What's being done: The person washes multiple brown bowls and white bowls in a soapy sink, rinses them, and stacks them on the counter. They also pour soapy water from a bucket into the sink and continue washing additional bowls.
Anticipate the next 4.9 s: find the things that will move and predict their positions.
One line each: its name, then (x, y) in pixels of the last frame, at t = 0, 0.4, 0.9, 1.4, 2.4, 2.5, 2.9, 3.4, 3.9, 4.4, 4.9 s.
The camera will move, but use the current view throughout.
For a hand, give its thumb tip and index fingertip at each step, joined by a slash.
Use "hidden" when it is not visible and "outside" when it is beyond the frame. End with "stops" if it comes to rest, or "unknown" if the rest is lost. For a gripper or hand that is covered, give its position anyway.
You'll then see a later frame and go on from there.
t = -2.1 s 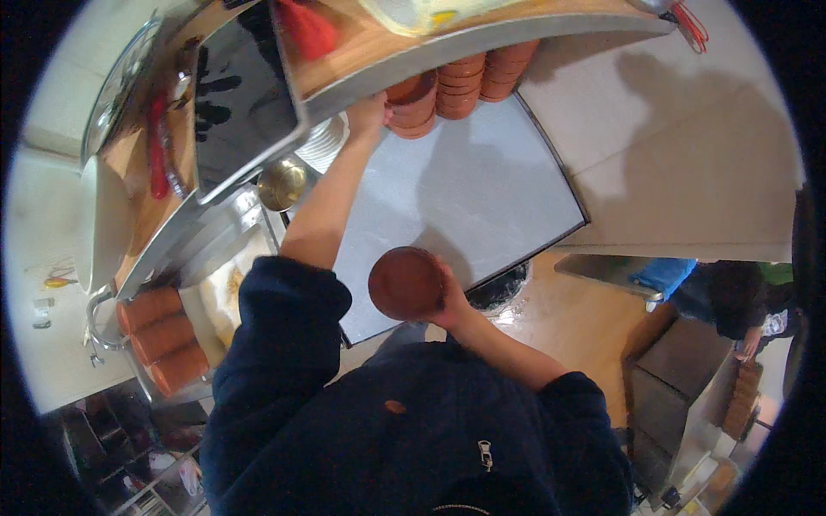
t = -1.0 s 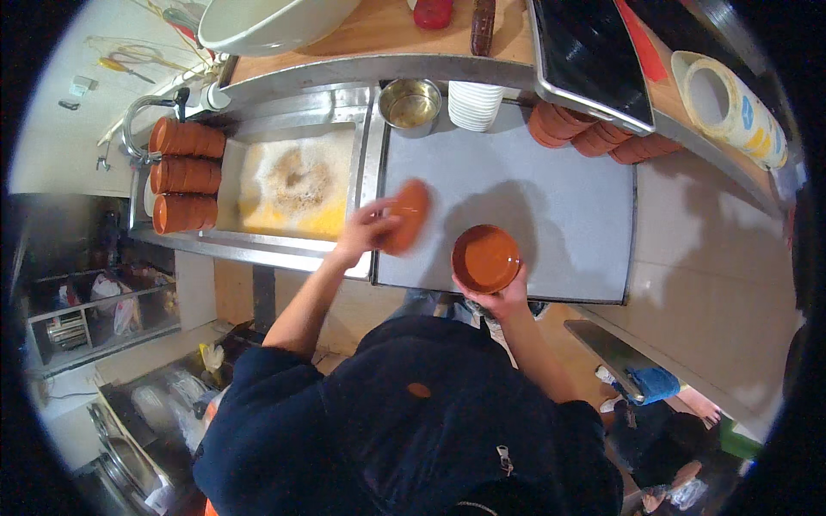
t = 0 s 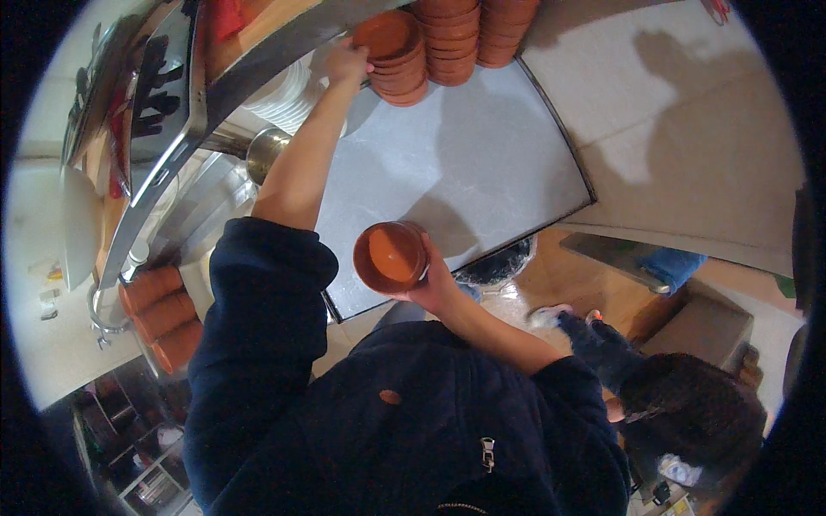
brown bowl: (388, 257) (392, 257) (238, 287) (384, 39) (395, 71) (395, 71) hidden hidden hidden hidden hidden
brown bowl: hidden hidden (405, 250) (392, 254) (402, 251) (404, 250) (248, 277) (388, 27) (392, 59) hidden hidden
stack of white bowls: (283, 98) (283, 98) (283, 98) (283, 98) (283, 98) (283, 98) (283, 98) (283, 98) (284, 111) (286, 123) (288, 134)
left hand: (368, 42)/(365, 38) (383, 249)/(371, 211) (253, 280)/(260, 268) (356, 50)/(353, 46) (379, 249)/(374, 234) (378, 249)/(372, 232) (265, 272)/(275, 266) (358, 34)/(345, 24) (327, 101)/(329, 109) (253, 115)/(264, 111) (250, 129)/(271, 111)
right hand: (425, 234)/(398, 232) (433, 242)/(401, 229) (430, 233)/(402, 235) (420, 242)/(395, 235) (430, 234)/(398, 239) (433, 232)/(401, 236) (433, 234)/(405, 245) (459, 241)/(449, 249) (457, 179)/(453, 160) (328, 64)/(327, 68) (306, 86)/(301, 89)

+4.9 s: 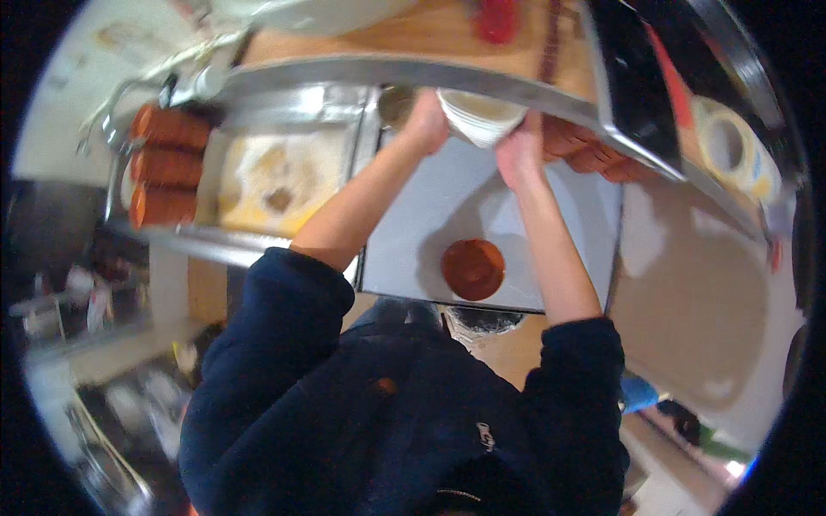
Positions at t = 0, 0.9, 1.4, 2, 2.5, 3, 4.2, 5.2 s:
stack of white bowls: (481, 116) (274, 188) (302, 173) (421, 192) stops
left hand: (439, 77)/(463, 79) (258, 185)/(276, 182) (285, 162)/(311, 155) (413, 175)/(427, 171) (283, 195)/(278, 193) (278, 218)/(287, 207) (291, 204)/(297, 196) (295, 183)/(296, 184)
right hand: (532, 100)/(509, 90) (303, 180)/(288, 187) (345, 187)/(347, 175) (467, 221)/(465, 208) (406, 276)/(431, 255) unknown

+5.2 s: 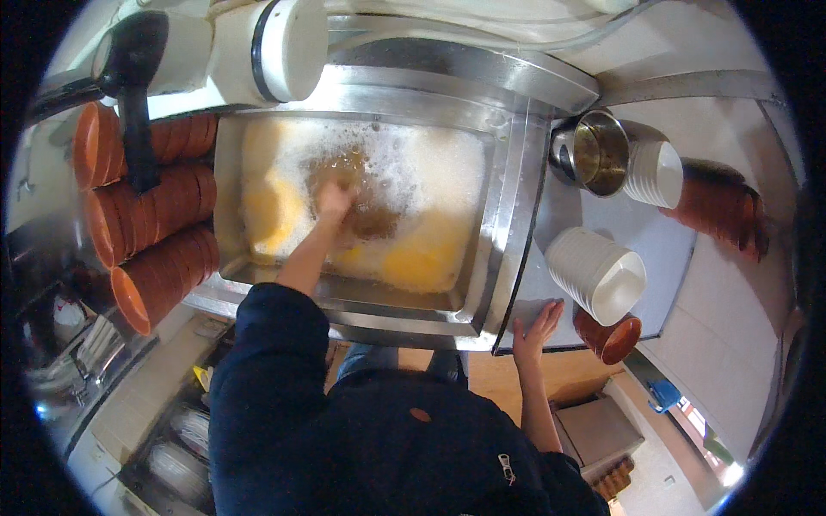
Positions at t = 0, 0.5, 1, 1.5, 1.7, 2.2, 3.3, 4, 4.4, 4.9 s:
left hand: (349, 181)/(347, 180) (485, 153)/(491, 136) (423, 187)/(423, 172) (366, 208)/(361, 199) (376, 220)/(374, 215) (378, 226)/(377, 224) (371, 204)/(367, 200) (364, 186)/(356, 178) (369, 189)/(364, 183) (366, 194)/(362, 187)

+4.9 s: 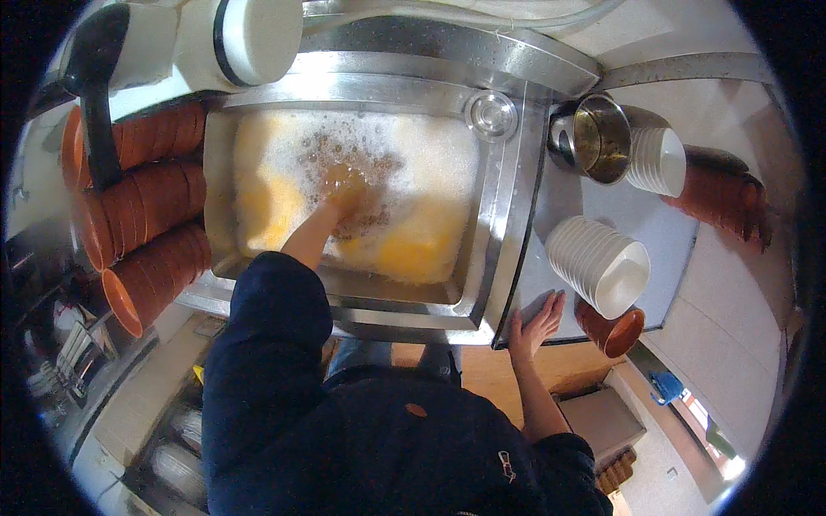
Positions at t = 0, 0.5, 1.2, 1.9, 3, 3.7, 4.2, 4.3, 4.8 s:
left hand: (360, 185)/(356, 179) (364, 202)/(362, 198) (360, 184)/(359, 175) (358, 203)/(356, 196) (351, 203)/(350, 193) (353, 206)/(351, 197) (353, 208)/(351, 199) (352, 206)/(350, 197) (351, 196)/(348, 184)

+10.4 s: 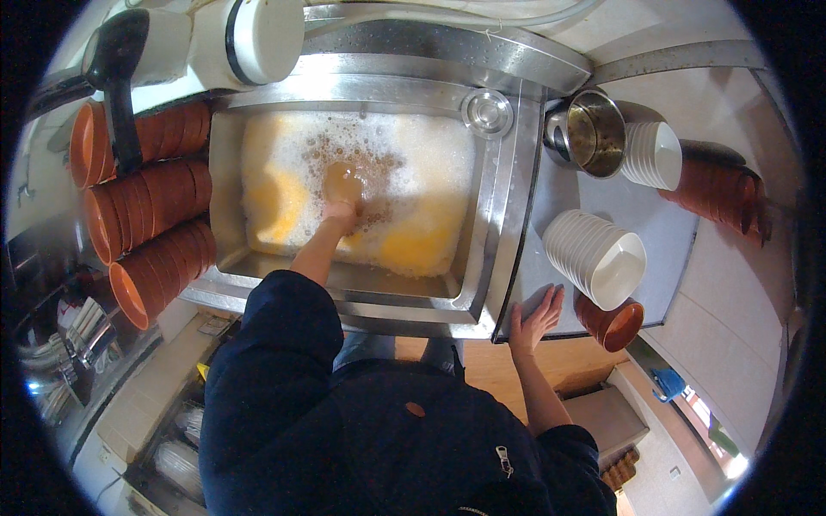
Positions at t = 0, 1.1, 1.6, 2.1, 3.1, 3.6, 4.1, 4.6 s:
left hand: (354, 189)/(349, 182) (354, 210)/(353, 206) (353, 213)/(351, 207) (354, 218)/(351, 208) (358, 196)/(354, 184) (359, 182)/(353, 174) (368, 184)/(360, 180) (374, 176)/(367, 173)

